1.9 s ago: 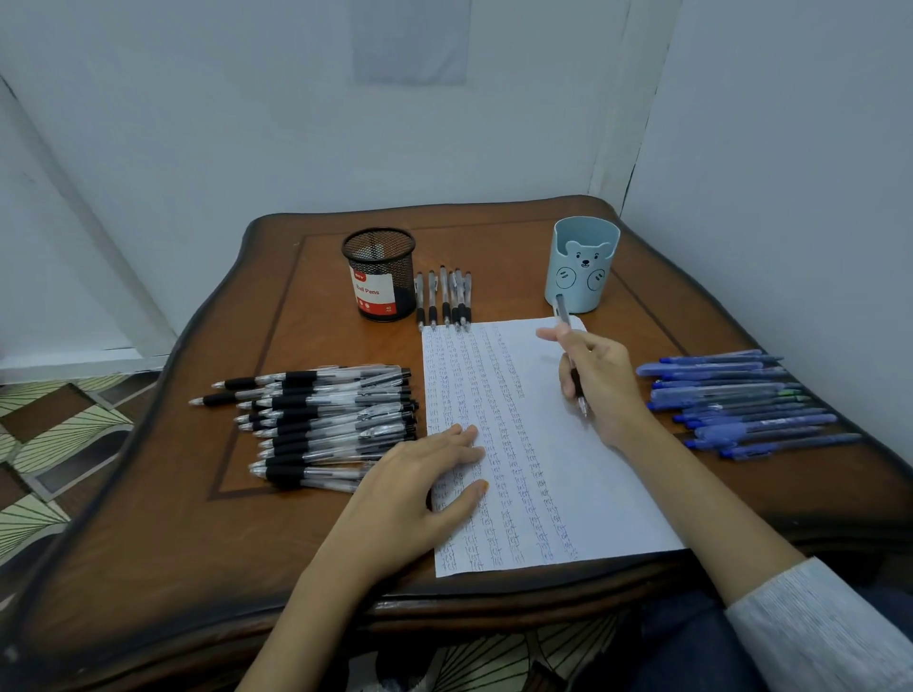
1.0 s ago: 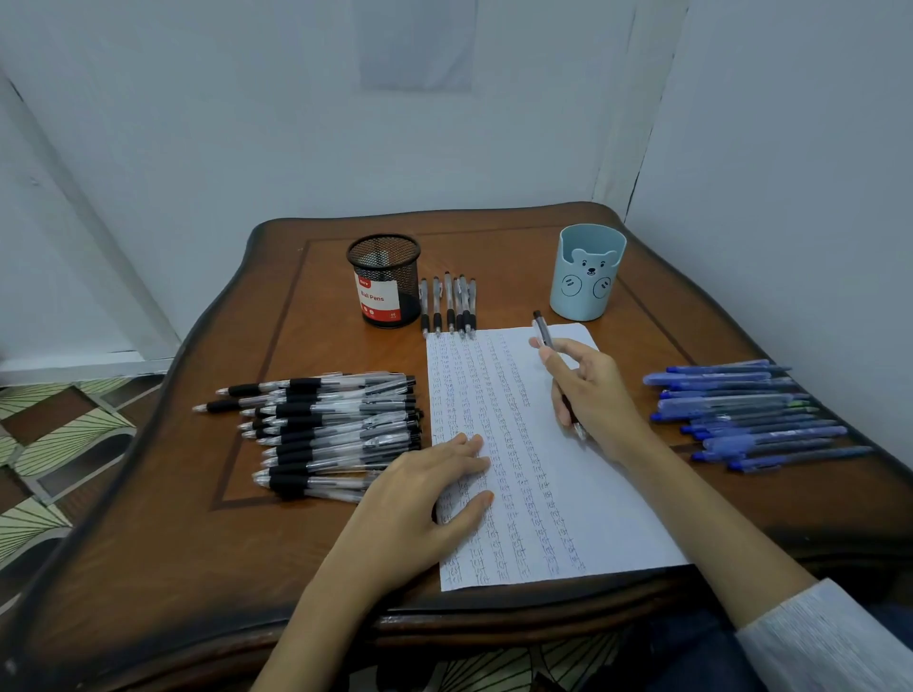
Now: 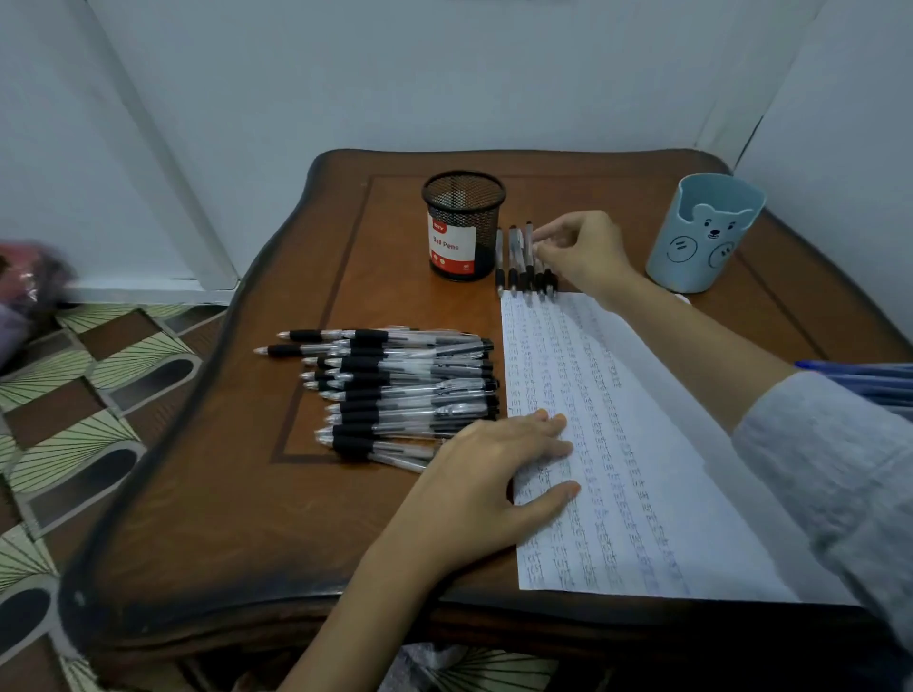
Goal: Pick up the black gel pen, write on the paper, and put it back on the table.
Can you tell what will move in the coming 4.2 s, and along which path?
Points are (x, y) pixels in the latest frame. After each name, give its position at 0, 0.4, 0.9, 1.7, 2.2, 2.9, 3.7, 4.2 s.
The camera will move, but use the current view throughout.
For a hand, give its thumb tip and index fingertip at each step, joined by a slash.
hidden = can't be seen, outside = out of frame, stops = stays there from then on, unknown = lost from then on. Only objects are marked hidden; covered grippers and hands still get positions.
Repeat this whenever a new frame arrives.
black-grip clear gel pen: (415, 337) (415, 337) (425, 327) (684, 322) (683, 328) (702, 333) (695, 337) (697, 338)
left hand: (577, 487)/(575, 436) (579, 487)/(578, 435) (580, 486)/(581, 436) (580, 491)/(581, 444) (578, 492)/(581, 446) (585, 499)/(583, 447) stops
right hand: (535, 247)/(531, 240) (474, 316)/(468, 313) (483, 322)/(480, 318) (694, 245)/(684, 224) (713, 288)/(649, 309) (643, 337)/(668, 360) (634, 352)/(669, 365) (636, 352)/(670, 366)

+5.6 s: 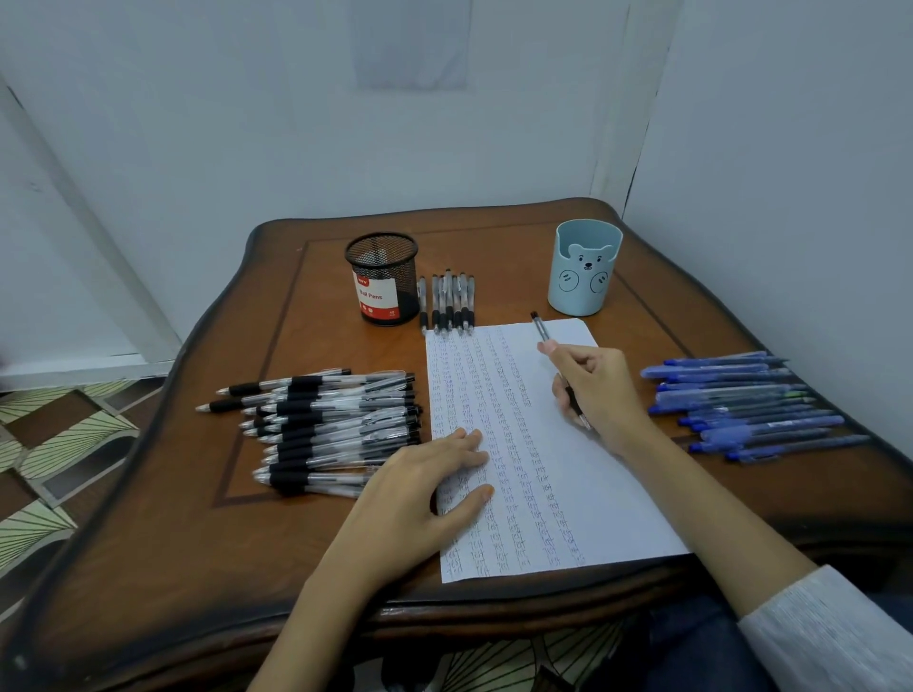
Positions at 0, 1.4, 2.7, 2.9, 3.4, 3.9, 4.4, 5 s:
black-grip clear gel pen: (561, 371) (441, 303) hidden hidden hidden hidden hidden hidden
black-grip clear gel pen: hidden hidden (583, 351) (605, 355) (594, 339) (576, 349) (574, 353) (588, 349)
right hand: (549, 341)/(536, 361) (426, 318)/(425, 312) (589, 281)/(570, 271) (586, 293)/(557, 293) (550, 339)/(549, 355) (532, 367)/(549, 383) (531, 369)/(544, 383) (544, 365)/(560, 379)

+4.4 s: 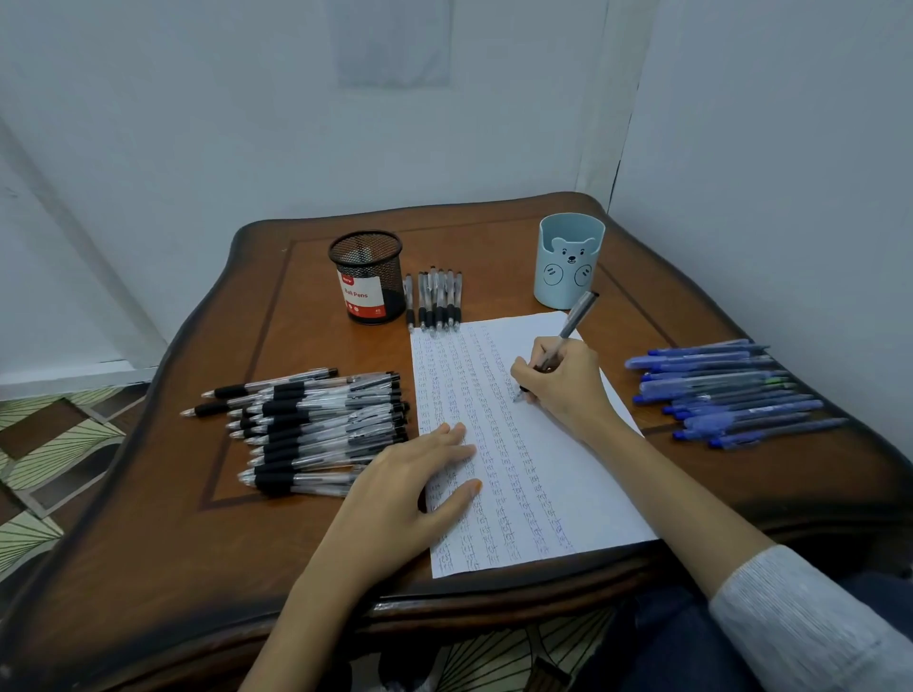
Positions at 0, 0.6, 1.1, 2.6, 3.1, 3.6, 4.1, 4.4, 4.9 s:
black-grip clear gel pen: (558, 345) (571, 342) (562, 344) (542, 351) (488, 316) (448, 289) (438, 294) hidden hidden
right hand: (516, 362)/(529, 376) (529, 359)/(545, 371) (522, 363)/(534, 376) (523, 341)/(531, 314) (479, 323)/(480, 320) (438, 287)/(446, 286) (438, 293)/(436, 290) (389, 364)/(390, 368) (421, 309)/(412, 316)

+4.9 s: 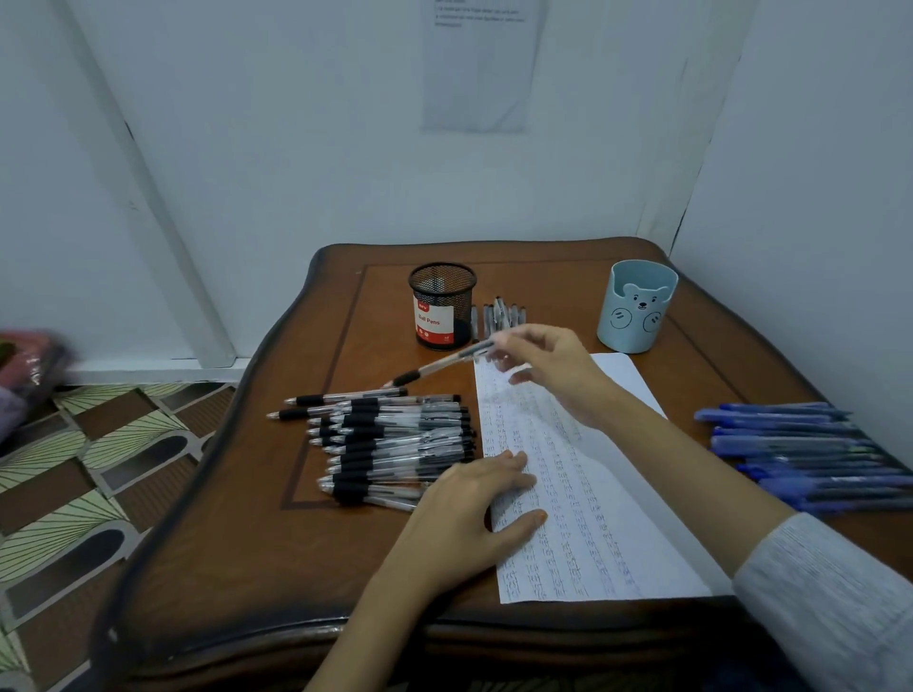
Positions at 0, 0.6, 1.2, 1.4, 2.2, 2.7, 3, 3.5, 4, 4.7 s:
black-grip clear gel pen: (445, 361) (629, 412) (641, 396) (630, 388) (630, 395) (631, 394) (634, 394) (634, 394) (641, 402) (612, 418)
right hand: (498, 342)/(488, 347) (631, 346)/(609, 341) (613, 367)/(631, 395) (618, 356)/(596, 387) (587, 402)/(603, 423) (592, 409)/(608, 420) (593, 411)/(613, 421) (593, 406)/(606, 421) (634, 361)/(606, 373) (592, 392)/(596, 384)

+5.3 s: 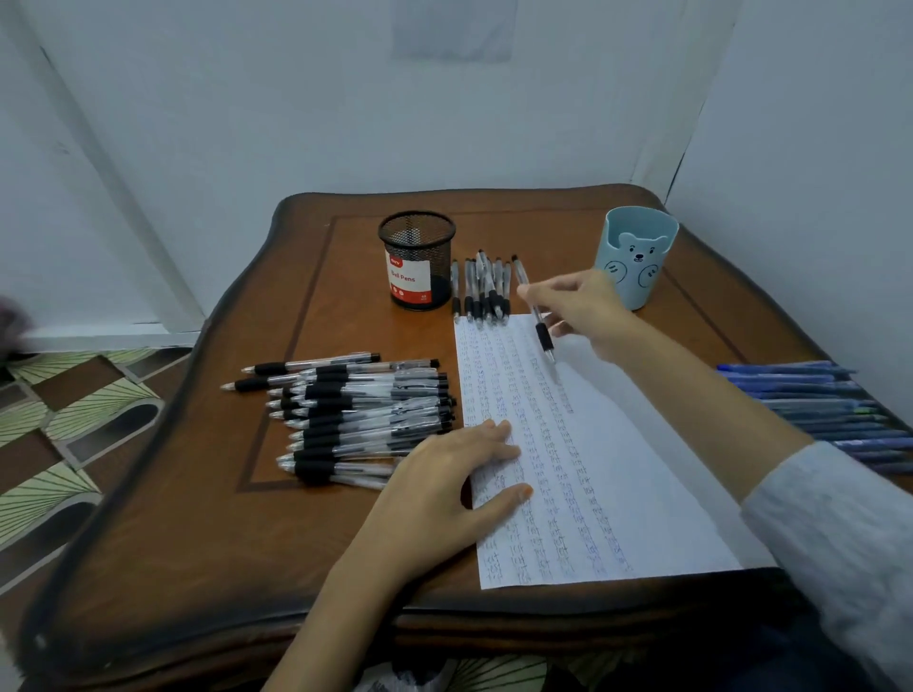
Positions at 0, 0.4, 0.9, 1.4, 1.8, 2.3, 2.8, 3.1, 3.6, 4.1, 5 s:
black-grip clear gel pen: (535, 310) (518, 281) (505, 283) hidden hidden hidden hidden hidden hidden hidden hidden
black-grip clear gel pen: (379, 368) (379, 368) (379, 368) (377, 367) (397, 356) (606, 333) (651, 365) (653, 345) (645, 350) (635, 360) (637, 359)
right hand: (521, 292)/(525, 298) (506, 265)/(516, 272) (508, 267)/(505, 265) (437, 363)/(429, 353) (457, 343)/(452, 342) (607, 258)/(605, 262) (635, 304)/(589, 300) (613, 317)/(620, 342) (575, 343)/(598, 385) (582, 372)/(600, 393) (586, 375)/(605, 395)

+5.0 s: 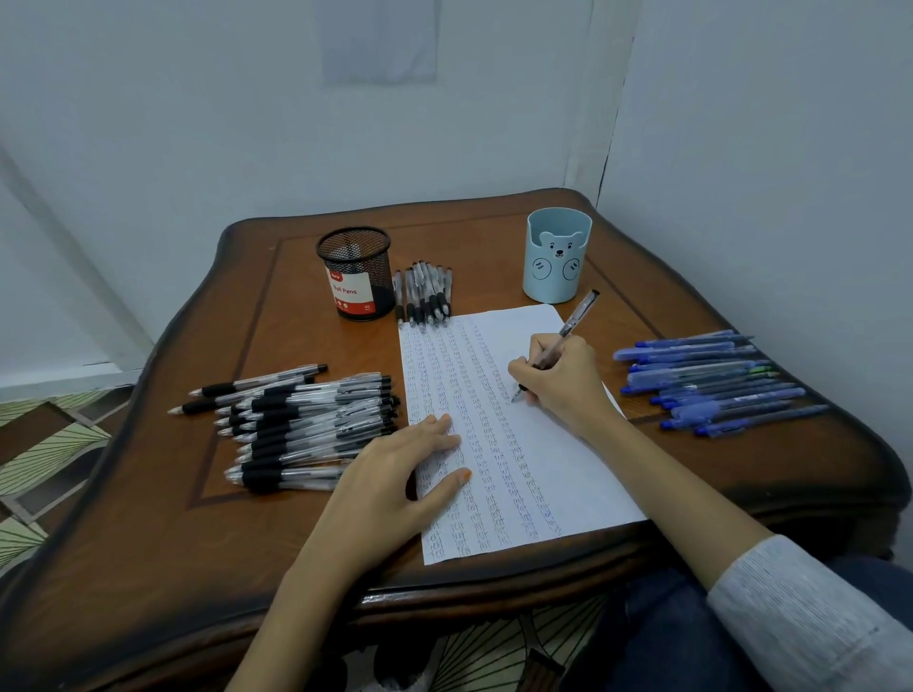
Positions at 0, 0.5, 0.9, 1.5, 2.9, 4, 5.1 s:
black-grip clear gel pen: (556, 344) (555, 345) (575, 336) (539, 361) (450, 288) (482, 290) (482, 290)
black-grip clear gel pen: hidden hidden hidden hidden (317, 377) (331, 370) (579, 366)
right hand: (517, 364)/(536, 380) (518, 368)/(535, 380) (528, 335)/(543, 358) (522, 335)/(503, 343) (442, 281)/(448, 285) (391, 360)/(388, 357) (547, 324)/(523, 311)

